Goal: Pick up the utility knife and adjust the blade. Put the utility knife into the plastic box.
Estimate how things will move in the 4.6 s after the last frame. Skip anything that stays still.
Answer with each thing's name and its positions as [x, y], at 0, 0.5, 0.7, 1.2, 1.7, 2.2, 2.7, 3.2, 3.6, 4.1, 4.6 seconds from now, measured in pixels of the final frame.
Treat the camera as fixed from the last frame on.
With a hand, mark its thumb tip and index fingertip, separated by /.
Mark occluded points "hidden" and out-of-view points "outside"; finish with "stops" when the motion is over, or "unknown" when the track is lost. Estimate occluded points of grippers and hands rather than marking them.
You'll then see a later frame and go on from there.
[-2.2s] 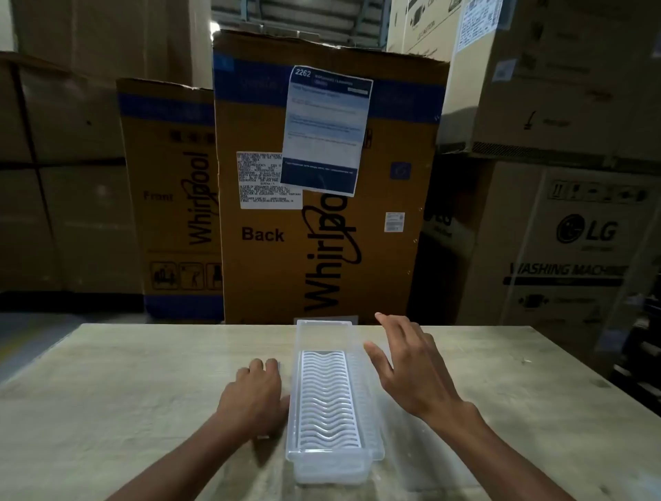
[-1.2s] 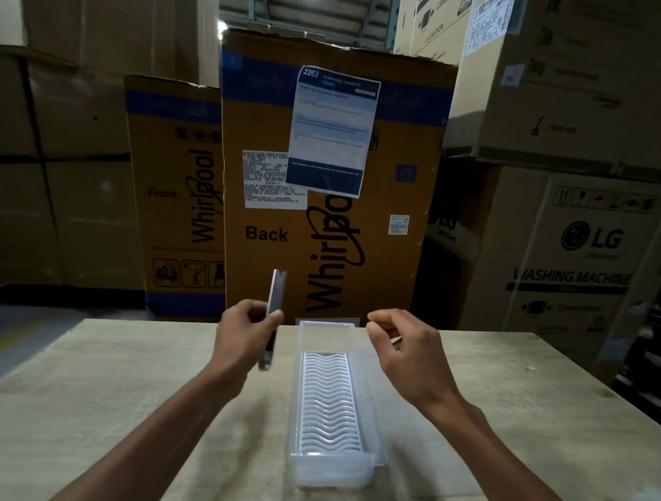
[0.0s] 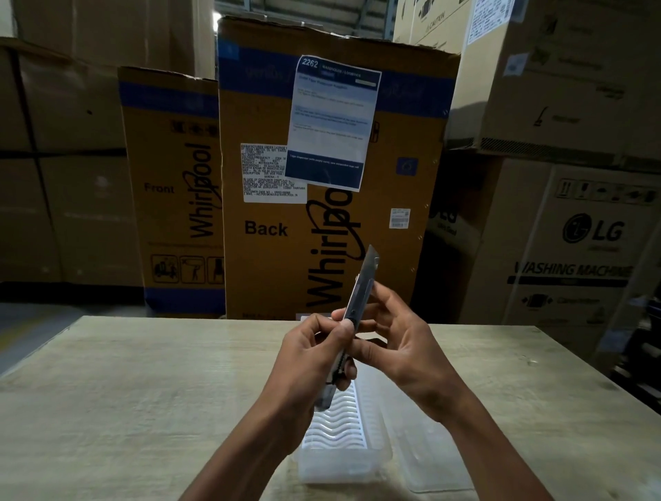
grey metal utility knife: [346, 333] [354, 335] [361, 339] [368, 337] [367, 336] [354, 340] [340, 335] [321, 324] [307, 321] [313, 325] [333, 374]
left hand: [349, 323]/[351, 338] [352, 317]/[363, 339] [351, 323]/[366, 342] [356, 327]/[366, 351] [357, 327]/[366, 350] [343, 320]/[370, 335] [330, 311]/[362, 326] [316, 311]/[336, 302] [306, 311]/[318, 299] [318, 317]/[324, 302] [318, 312]/[287, 268]
right hand: [341, 344]/[358, 281] [357, 336]/[370, 273] [367, 332]/[377, 274] [378, 324]/[387, 270] [377, 324]/[387, 269] [357, 338]/[376, 274] [332, 371]/[361, 278] [335, 330]/[345, 318] [312, 358]/[308, 327] [313, 361]/[314, 333] [320, 386]/[327, 377]

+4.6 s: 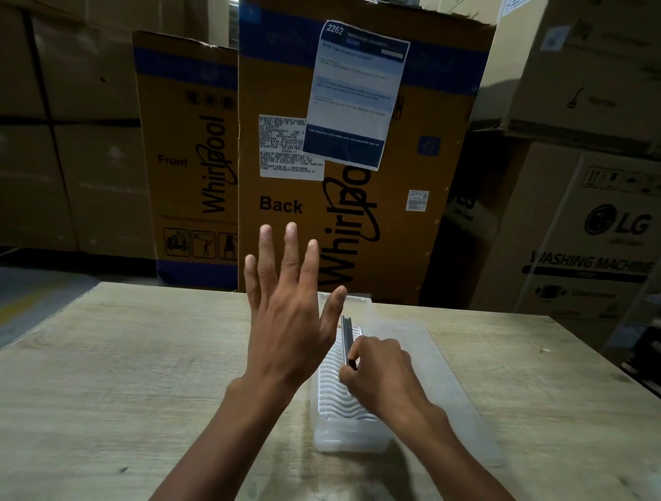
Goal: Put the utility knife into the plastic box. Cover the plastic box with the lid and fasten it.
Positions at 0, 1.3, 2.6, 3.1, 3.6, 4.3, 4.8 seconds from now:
grey metal utility knife: [349, 349] [341, 372] stops
translucent plastic lid: [429, 385] [423, 377] [358, 357] [351, 357] stops
left hand: [340, 286]/[309, 241] [321, 307]/[316, 285] [322, 322]/[318, 325] [322, 334]/[309, 318] [322, 333]/[309, 317] [322, 332]/[312, 303] [323, 332]/[316, 307]
right hand: [335, 360]/[342, 352] [392, 360]/[412, 340] [345, 323]/[361, 321] [351, 350]/[365, 327] [364, 349]/[367, 322] [365, 333]/[375, 316] [352, 320]/[365, 301]

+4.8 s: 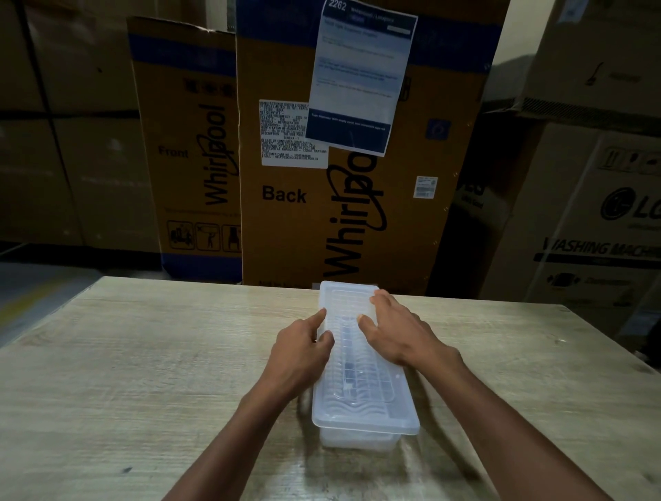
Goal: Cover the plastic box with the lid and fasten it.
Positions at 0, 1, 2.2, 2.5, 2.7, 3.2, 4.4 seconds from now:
left hand: [330, 325]/[323, 300] [344, 310]/[330, 284] [324, 290]/[332, 282] [322, 282]/[333, 279] [332, 289]/[337, 286] [346, 323]/[343, 317] [352, 305]/[349, 291]
right hand: [361, 313]/[373, 292] [347, 315]/[367, 295] [349, 313]/[367, 295] [349, 313]/[368, 295] [349, 313]/[368, 296] [358, 310]/[361, 306] [351, 336]/[347, 330]

